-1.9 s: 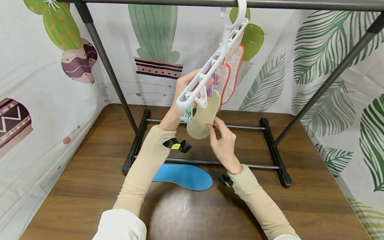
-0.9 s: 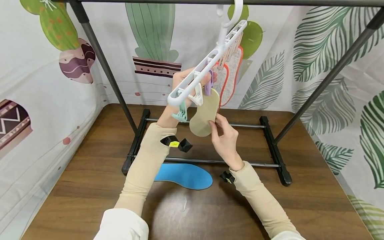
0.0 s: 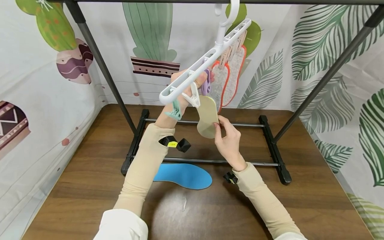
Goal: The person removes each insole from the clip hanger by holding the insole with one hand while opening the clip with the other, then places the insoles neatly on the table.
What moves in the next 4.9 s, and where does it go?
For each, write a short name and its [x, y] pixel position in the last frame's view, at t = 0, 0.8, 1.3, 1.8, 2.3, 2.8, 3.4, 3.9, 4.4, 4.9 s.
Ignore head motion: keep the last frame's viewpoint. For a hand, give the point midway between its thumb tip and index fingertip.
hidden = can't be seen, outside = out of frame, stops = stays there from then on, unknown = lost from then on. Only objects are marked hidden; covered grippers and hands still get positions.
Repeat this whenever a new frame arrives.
blue insole with beige underside: [208, 117] [206, 123] [206, 125] [209, 128] [212, 132] [215, 135] [216, 137] [219, 139] [221, 141] [223, 143]
left hand: [209, 73] [208, 73] [206, 73] [205, 71] [204, 70] [200, 70] [199, 70] [197, 72] [197, 68] [196, 68]
right hand: [216, 120] [218, 123] [218, 124] [221, 127] [223, 129] [226, 132] [227, 133] [229, 136] [230, 138] [233, 139]

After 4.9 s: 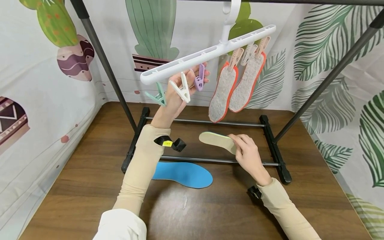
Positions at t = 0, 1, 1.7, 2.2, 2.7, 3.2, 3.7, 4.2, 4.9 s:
blue insole with beige underside: [225, 143] [229, 146] [230, 149] [233, 150] [236, 152] [237, 158] [239, 162] stops
right hand: [234, 139] [238, 142] [238, 145] [241, 146] [245, 148] [244, 153] [242, 158] [243, 158] [243, 162]

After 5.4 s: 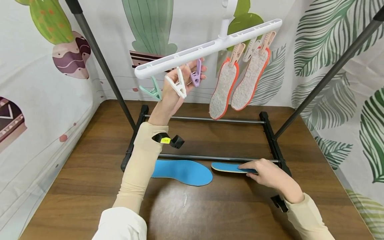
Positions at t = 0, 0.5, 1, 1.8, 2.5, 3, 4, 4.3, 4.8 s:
right hand: [244, 171] [244, 175] [244, 177] [242, 175] [239, 167] [238, 153] [239, 125] [236, 118] [231, 107]

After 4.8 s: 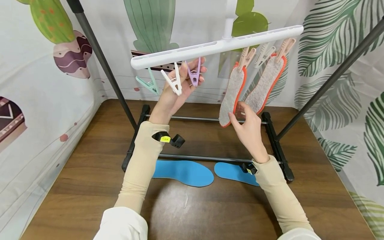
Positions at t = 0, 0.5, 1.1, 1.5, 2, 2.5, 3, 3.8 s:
gray insole with orange trim: [233, 95] [234, 95] [234, 98] [233, 99] [234, 102] [235, 102] stops
white clip hanger: [226, 45] [227, 45] [222, 45] [221, 45] [218, 45] [214, 43] stops
left hand: [196, 62] [197, 62] [196, 61] [196, 61] [193, 64] [194, 68] [214, 75] [232, 64]

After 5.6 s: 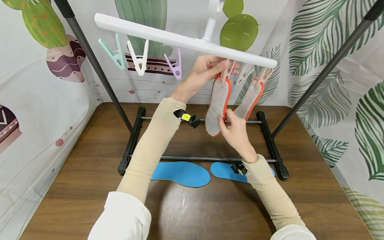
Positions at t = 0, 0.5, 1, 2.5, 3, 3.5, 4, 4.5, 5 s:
gray insole with orange trim: [219, 105] [216, 106] [216, 108] [216, 114] [218, 118] [224, 120] [230, 122] [240, 121] [251, 120]
right hand: [221, 116] [219, 116] [219, 117] [223, 120] [226, 122] [233, 123] [239, 124] [248, 123] [259, 123]

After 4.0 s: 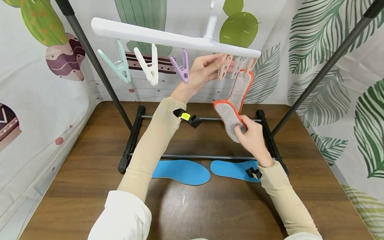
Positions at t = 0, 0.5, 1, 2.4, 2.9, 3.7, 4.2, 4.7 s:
gray insole with orange trim: [230, 120] [240, 119] [251, 119] [275, 118] [286, 117] [304, 118] [312, 119] [310, 122]
right hand: [239, 122] [248, 122] [259, 121] [283, 122] [293, 123] [310, 124] [317, 124] [319, 130]

